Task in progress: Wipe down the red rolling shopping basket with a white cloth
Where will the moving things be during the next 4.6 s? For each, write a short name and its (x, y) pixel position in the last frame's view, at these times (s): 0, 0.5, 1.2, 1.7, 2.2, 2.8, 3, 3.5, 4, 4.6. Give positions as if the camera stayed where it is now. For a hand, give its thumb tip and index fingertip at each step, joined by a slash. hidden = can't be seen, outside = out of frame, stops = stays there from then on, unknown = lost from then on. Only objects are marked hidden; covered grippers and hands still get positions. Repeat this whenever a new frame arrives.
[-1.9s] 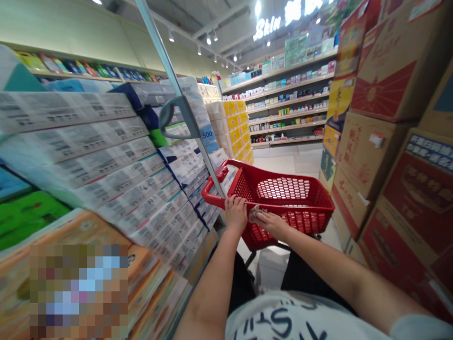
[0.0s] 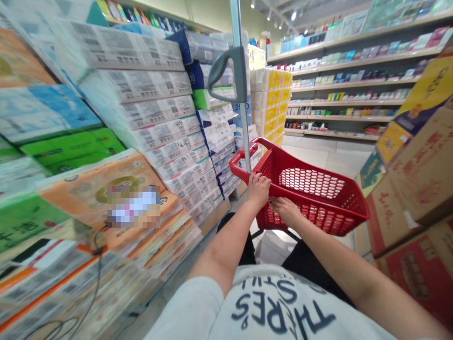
red rolling shopping basket: (301, 195) (300, 195) (298, 195) (297, 196) (292, 191) (288, 187) (286, 186) stops
white cloth: (273, 203) (272, 205) (271, 206) (273, 218) (281, 185) (271, 193) (269, 192) (272, 192) (274, 187) (277, 187)
left hand: (269, 185)/(271, 183) (269, 184)/(271, 182) (270, 184)/(273, 182) (269, 185)/(273, 182) (268, 184)/(270, 180) (257, 179)/(264, 170) (259, 181)/(263, 173) (266, 189)/(271, 178) (261, 187)/(268, 179) (260, 188)/(268, 179)
right hand: (273, 207)/(268, 205) (277, 216)/(269, 208) (274, 214)/(269, 211) (280, 221)/(273, 220) (289, 192)/(279, 185) (274, 200)/(270, 200) (272, 202)/(268, 198) (273, 198)/(269, 198) (283, 194)/(274, 188) (287, 196)/(279, 188)

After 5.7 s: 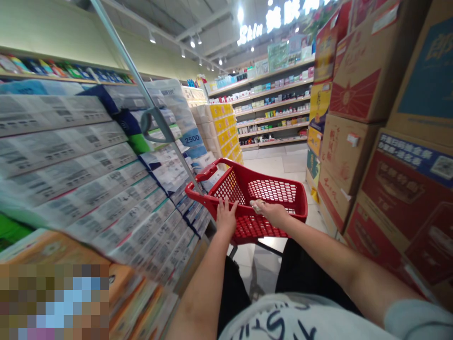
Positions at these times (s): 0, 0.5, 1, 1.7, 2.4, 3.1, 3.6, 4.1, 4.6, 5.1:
red rolling shopping basket: (253, 203) (253, 200) (249, 204) (241, 208) (251, 208) (251, 205) (251, 201) stops
white cloth: (256, 206) (259, 206) (264, 218) (234, 216) (248, 221) (238, 213) (238, 216) (243, 224) (239, 215) (240, 214)
left hand: (231, 216)/(237, 201) (229, 208)/(233, 199) (259, 219)/(261, 209) (238, 224)/(233, 210) (255, 230)/(250, 216) (240, 216)/(234, 209) (242, 219)/(238, 211) (244, 224)/(243, 216) (239, 219)/(240, 212) (241, 219)/(240, 210)
right hand: (264, 212)/(254, 203) (266, 212)/(258, 207) (271, 231)/(264, 210) (257, 237)/(257, 227) (271, 243)/(272, 233) (254, 246)/(253, 233) (254, 238)/(253, 229) (254, 238)/(254, 229) (254, 238)/(254, 229) (253, 232)/(254, 227)

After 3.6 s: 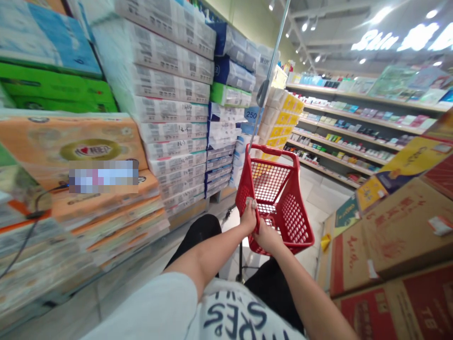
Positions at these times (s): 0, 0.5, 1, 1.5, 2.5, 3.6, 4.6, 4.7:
white cloth: (251, 204) (252, 214) (254, 204) (255, 204) (254, 216) (251, 201) (260, 195) (258, 201)
left hand: (253, 209)/(254, 200) (253, 215)/(255, 207) (252, 207)/(255, 202) (253, 208)/(257, 201) (254, 214)/(257, 210) (255, 216)/(258, 205) (263, 209)/(270, 210) (265, 212)/(271, 214)
right hand: (255, 232)/(258, 224) (255, 231)/(259, 224) (255, 232)/(259, 224) (258, 227)/(260, 224) (262, 229)/(262, 215) (263, 233)/(257, 217) (263, 233)/(258, 220) (263, 233)/(259, 221)

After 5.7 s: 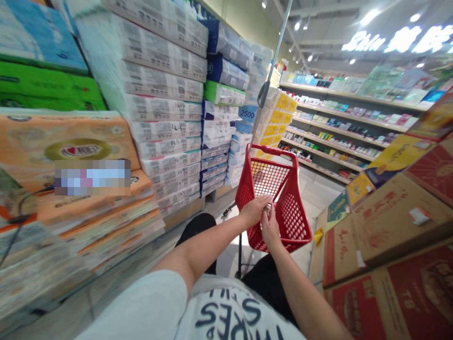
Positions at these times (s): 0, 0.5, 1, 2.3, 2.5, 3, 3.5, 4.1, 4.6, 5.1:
red rolling shopping basket: (272, 198) (273, 200) (273, 199) (274, 189) (272, 190) (271, 190) (272, 189) (271, 189) (269, 191) (264, 188)
white cloth: (268, 207) (259, 208) (258, 223) (251, 211) (246, 217) (246, 220) (248, 220) (248, 217) (250, 224) hidden
left hand: (264, 208)/(273, 198) (256, 204)/(256, 201) (259, 206)/(257, 201) (251, 210)/(258, 200) (249, 211)/(257, 207) (244, 210)/(259, 206) (242, 212)/(258, 205) (240, 211)/(256, 205) (236, 209)/(250, 207) (237, 216)/(250, 207)
right hand: (263, 211)/(269, 201) (259, 220)/(253, 210) (262, 232)/(252, 224) (244, 220)/(240, 220) (245, 223)/(241, 222) (243, 226)/(241, 226) (247, 225)/(244, 223) (247, 223)/(244, 224) (247, 227)/(245, 228) unknown

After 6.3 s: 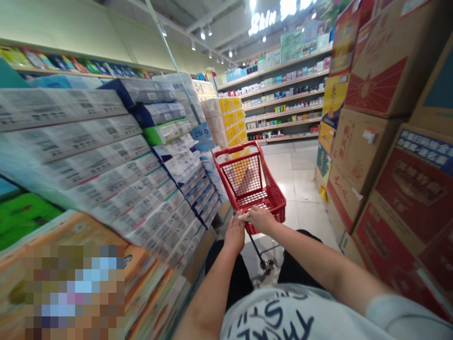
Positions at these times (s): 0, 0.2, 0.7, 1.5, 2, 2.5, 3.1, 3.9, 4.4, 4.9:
white cloth: (243, 217) (243, 211) (251, 211) (249, 212) (252, 210) (253, 211) (255, 210) (261, 206) (253, 209) (244, 213)
left hand: (238, 230)/(245, 213) (236, 229)/(243, 212) (244, 226)/(245, 210) (246, 225)/(243, 212) (253, 225)/(244, 212) (250, 224)/(244, 212) (250, 224)/(244, 211) (250, 224)/(246, 211) (247, 224)/(243, 212) (246, 225)/(243, 212)
right hand: (250, 217)/(250, 217) (248, 220)/(244, 216) (255, 216)/(251, 214) (257, 219)/(249, 212) (259, 220)/(249, 211) (260, 219)/(251, 211) (260, 219)/(251, 211) (264, 215)/(256, 208) (257, 217)/(251, 211) (252, 221)/(245, 216)

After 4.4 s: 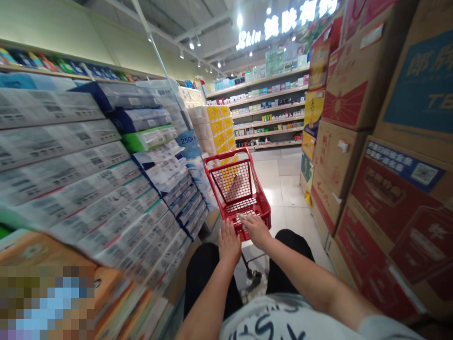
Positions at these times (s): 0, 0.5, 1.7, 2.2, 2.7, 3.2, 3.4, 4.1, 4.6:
white cloth: (242, 219) (233, 223) (238, 220) (241, 222) (245, 220) (242, 224) (243, 222) (246, 220) (256, 221)
right hand: (246, 226)/(240, 221) (241, 231)/(234, 226) (245, 227)/(239, 221) (245, 229)/(238, 224) (249, 227)/(242, 222) (247, 228)/(240, 224) (247, 227)/(241, 223) (252, 225)/(246, 220) (255, 223)/(253, 221)

